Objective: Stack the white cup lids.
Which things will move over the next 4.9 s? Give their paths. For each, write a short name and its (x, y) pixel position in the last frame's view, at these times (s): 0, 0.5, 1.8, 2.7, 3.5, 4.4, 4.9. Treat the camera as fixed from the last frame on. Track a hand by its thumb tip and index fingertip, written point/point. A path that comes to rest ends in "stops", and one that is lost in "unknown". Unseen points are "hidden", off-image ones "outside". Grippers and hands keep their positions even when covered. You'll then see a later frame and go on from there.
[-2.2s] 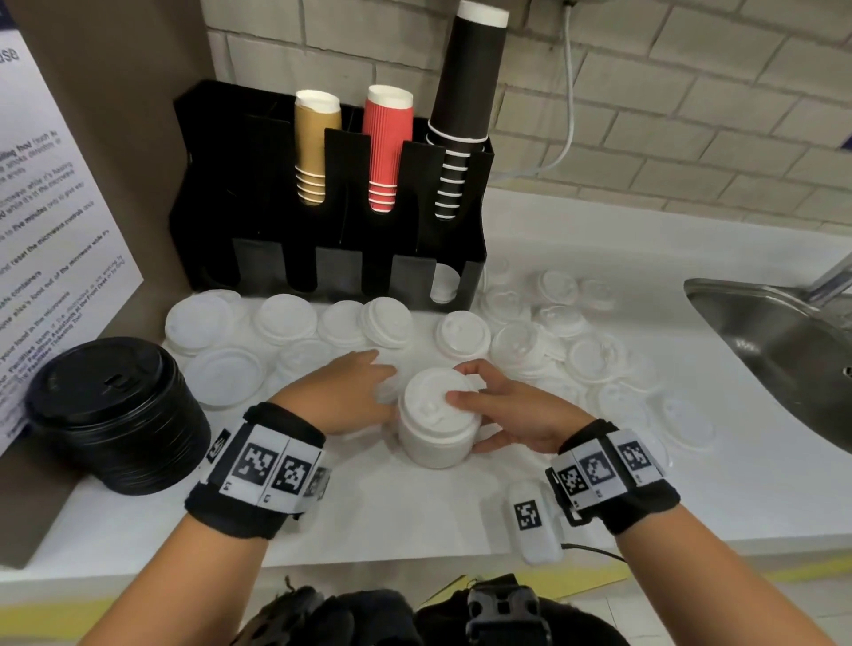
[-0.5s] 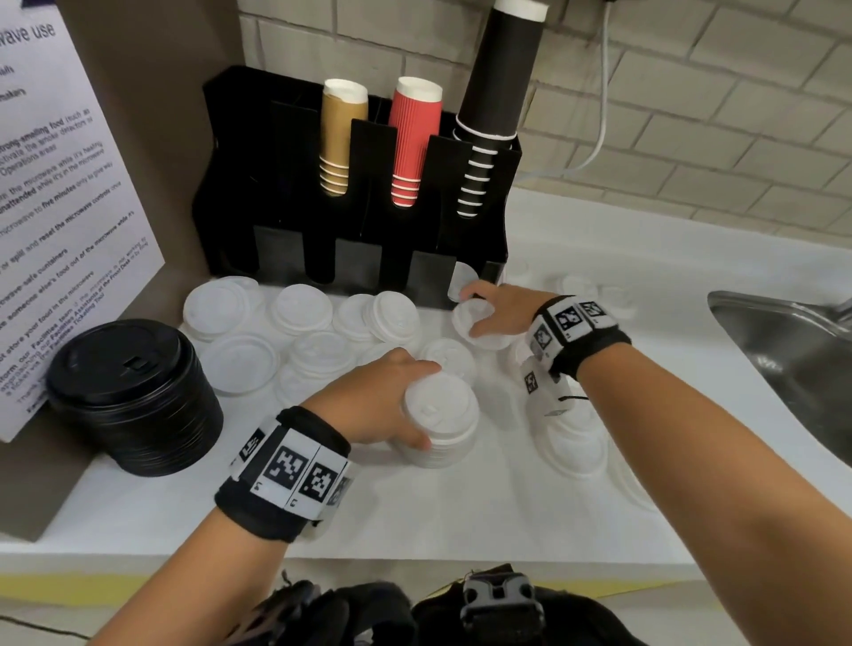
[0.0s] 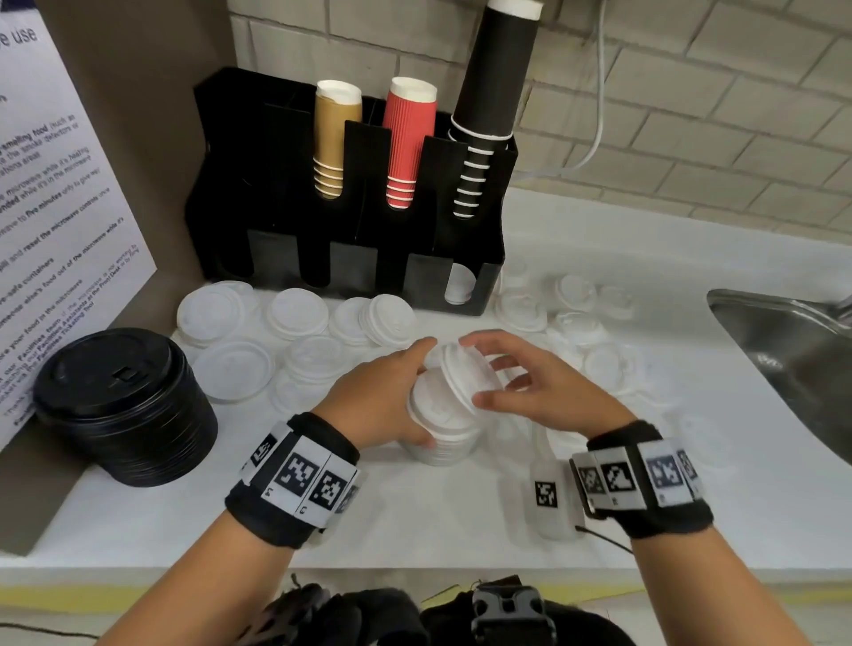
white cup lid: (467, 377) (447, 400) (449, 399) (450, 396) (450, 396) hidden hidden
white cup lid: hidden hidden (579, 409) (569, 436) (493, 388) (449, 396) (457, 395)
white cup lid: hidden hidden hidden hidden hidden (658, 469) (628, 437)
left hand: (437, 448)/(440, 342) (436, 448)/(424, 308) (411, 401)/(419, 372) (441, 433)/(452, 357) (446, 448)/(443, 339) (443, 451)/(451, 357) (444, 446)/(452, 382)
right hand: (473, 400)/(461, 346) (442, 430)/(421, 369) (454, 440)/(449, 372) (560, 445)/(553, 400) (494, 408)/(493, 351) (436, 430)/(433, 363) (595, 444)/(612, 403)

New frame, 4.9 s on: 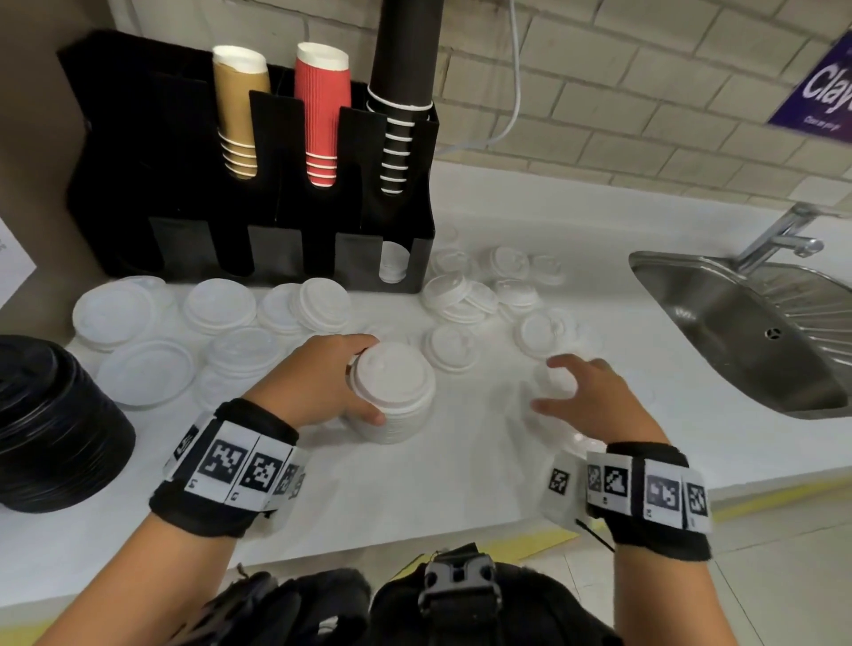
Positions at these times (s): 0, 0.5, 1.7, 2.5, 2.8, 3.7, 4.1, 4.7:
stack of white cup lids: (393, 392) (394, 392) (405, 398) (423, 390) (422, 390) (419, 399) (423, 397) (429, 388)
white cup lid: (558, 393) (547, 390) (408, 371) (425, 368) (425, 368) hidden hidden hidden
white cup lid: (567, 381) (567, 381) (567, 381) (569, 387) (561, 383) (429, 369) stops
left hand: (384, 424)/(389, 360) (385, 425)/(393, 359) (408, 424)/(398, 333) (419, 418)/(417, 356) (419, 419)/(416, 349) (427, 417)/(392, 288) (434, 415)/(427, 357) (429, 416)/(424, 352)
right hand: (530, 404)/(545, 364) (527, 409)/(536, 359) (398, 404)/(393, 338) (551, 395)/(567, 381) (549, 397)/(564, 374) (417, 396)/(408, 339) (423, 397)/(418, 338) (599, 386)/(615, 359)

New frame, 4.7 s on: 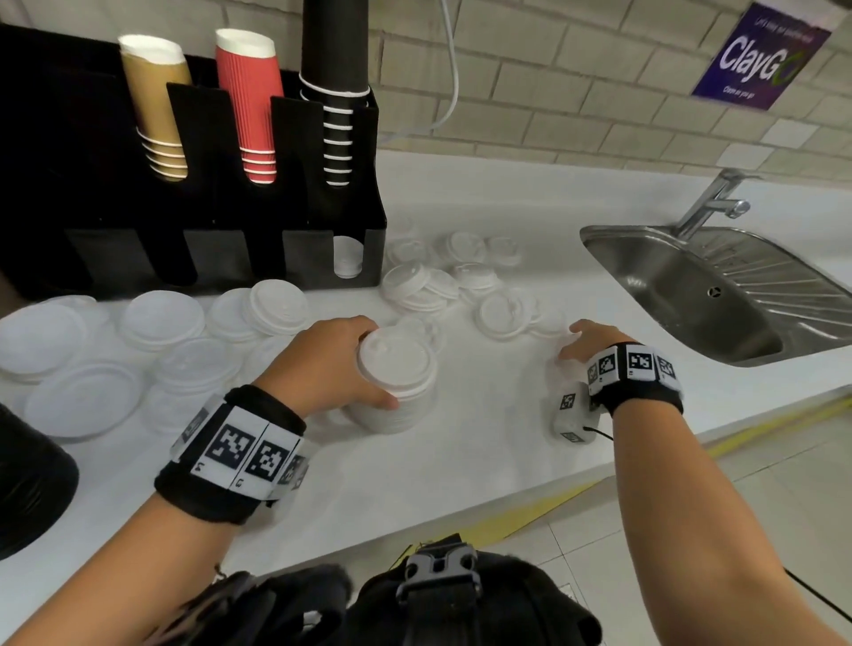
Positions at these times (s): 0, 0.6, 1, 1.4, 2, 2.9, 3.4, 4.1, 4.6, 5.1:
white cup lid: (575, 357) (443, 335) (401, 357) (398, 357) (400, 353) (400, 353) hidden hidden hidden hidden
white cup lid: (502, 314) (502, 314) (502, 314) (502, 314) (534, 306) (546, 289) (419, 344) (398, 358) stops
left hand: (398, 407)/(387, 344) (400, 410)/(383, 342) (401, 406)/(365, 283) (405, 404)/(393, 341) (405, 404)/(396, 345) (402, 405)/(393, 336) (405, 407)/(373, 301) (407, 409)/(382, 315) (406, 403)/(390, 339) (405, 401)/(390, 337)
right hand: (562, 358)/(574, 330) (446, 355)/(440, 304) (394, 383)/(379, 325) (390, 390)/(372, 327) (544, 300)/(511, 300) (536, 304)/(549, 267) (427, 368)/(404, 315) (400, 393)/(369, 334) (480, 304)/(487, 289) (479, 310)/(488, 294)

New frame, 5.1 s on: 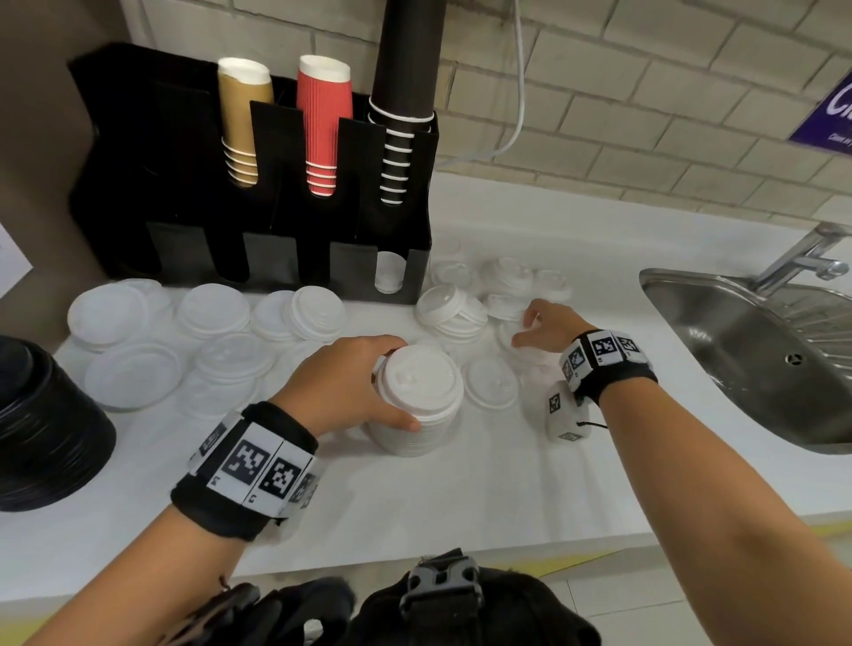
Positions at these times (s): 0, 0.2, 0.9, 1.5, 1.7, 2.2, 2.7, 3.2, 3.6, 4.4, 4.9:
white cup lid: (510, 309) (528, 316) (434, 371) (427, 381) (427, 373) (427, 373) (427, 373) (427, 373) (427, 373) (427, 373) hidden
small white cup lid: hidden hidden hidden hidden (457, 312) (443, 305) (440, 306) (509, 286) hidden hidden (538, 324)
white cup lid: hidden hidden hidden hidden hidden hidden hidden (449, 305) (449, 305) (466, 267) (435, 367)
left hand: (418, 427)/(415, 360) (419, 430)/(412, 357) (424, 429)/(395, 300) (431, 432)/(422, 350) (430, 427)/(424, 355) (429, 425)/(420, 353) (431, 424)/(422, 354) (429, 425)/(423, 352) (431, 425)/(425, 355) (429, 426)/(420, 352) (432, 426)/(398, 307)
right hand: (514, 343)/(527, 328) (523, 333)/(528, 304) (434, 395)/(421, 340) (418, 419)/(398, 357) (444, 323)/(445, 294) (462, 317)/(440, 293) (459, 324)/(444, 293) (522, 305)/(518, 274) (447, 307)/(465, 285) (453, 295)/(467, 247) (439, 398)/(409, 335)

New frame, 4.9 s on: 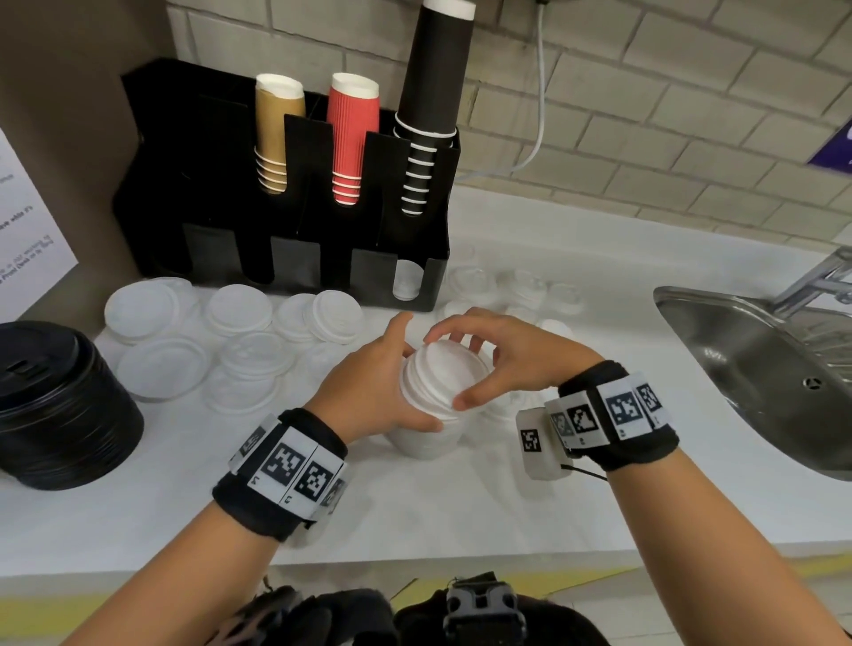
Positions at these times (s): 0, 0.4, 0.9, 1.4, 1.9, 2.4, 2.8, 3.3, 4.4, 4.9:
white cup lid: hidden hidden (462, 321) (462, 304) (466, 347) (446, 374) (442, 375) (447, 375) (447, 375) hidden
white cup lid: (471, 284) (471, 284) (471, 284) (471, 284) (471, 284) (471, 284) (471, 284) (476, 293) (464, 332) (448, 369)
left hand: (445, 430)/(416, 313) (444, 430)/(416, 313) (447, 425)/(439, 359) (446, 425)/(437, 356) (447, 424)/(433, 339) (447, 424)/(419, 312) (446, 425)/(440, 360) (450, 426)/(441, 356) (450, 428)/(438, 336) (449, 427)/(409, 287)
right hand: (453, 402)/(426, 340) (439, 411)/(404, 348) (465, 308)/(468, 294) (452, 310)/(456, 280) (463, 359)/(460, 321) (430, 400)/(424, 347) (427, 411)/(423, 355) (468, 306)/(472, 282) (470, 342)/(455, 300) (445, 394)/(425, 339)

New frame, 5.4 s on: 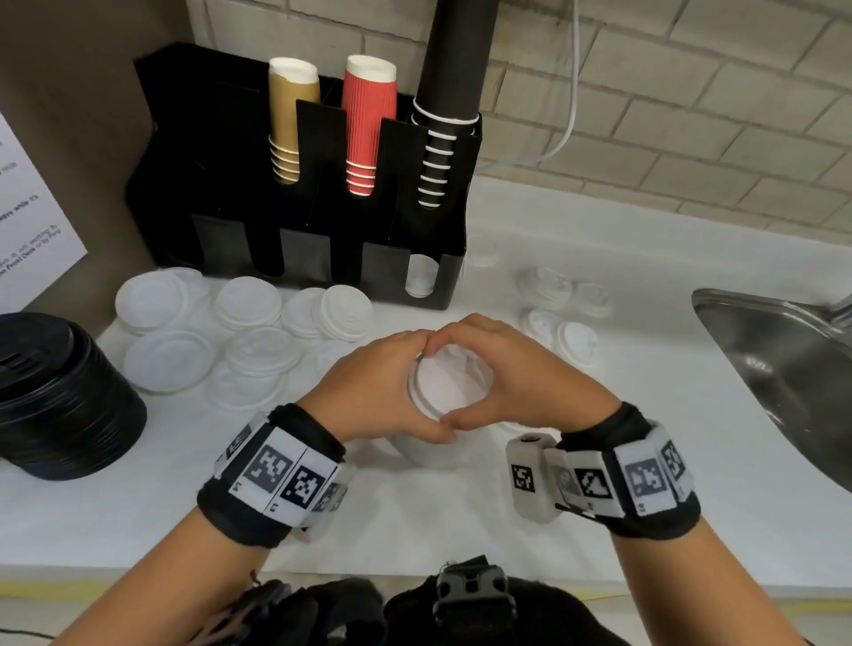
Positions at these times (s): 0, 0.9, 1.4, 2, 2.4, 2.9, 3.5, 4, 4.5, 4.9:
stack of white cup lids: (439, 414) (449, 402) (450, 404) (449, 406) (443, 416) (442, 416) (451, 406) (451, 403) stops
white cup lid: (547, 285) (533, 276) (522, 298) (500, 308) (465, 379) (455, 382) stops
white cup lid: (482, 249) (482, 249) (482, 249) (482, 249) (482, 249) (482, 249) (486, 256) (488, 260) (480, 259) (495, 284)
left hand: (457, 439)/(449, 356) (455, 437)/(450, 354) (454, 437)/(449, 354) (450, 439)/(455, 352) (457, 440)/(431, 299) (455, 440)/(436, 316) (454, 439)/(465, 348) stops
right hand: (440, 430)/(422, 360) (514, 298)/(524, 265) (509, 313)/(507, 283) (503, 303)/(495, 276) (459, 400)/(455, 349) (438, 420)/(433, 361) (491, 272)/(485, 265) (498, 270)/(484, 263) (492, 259)/(480, 247) (508, 276)/(491, 264)

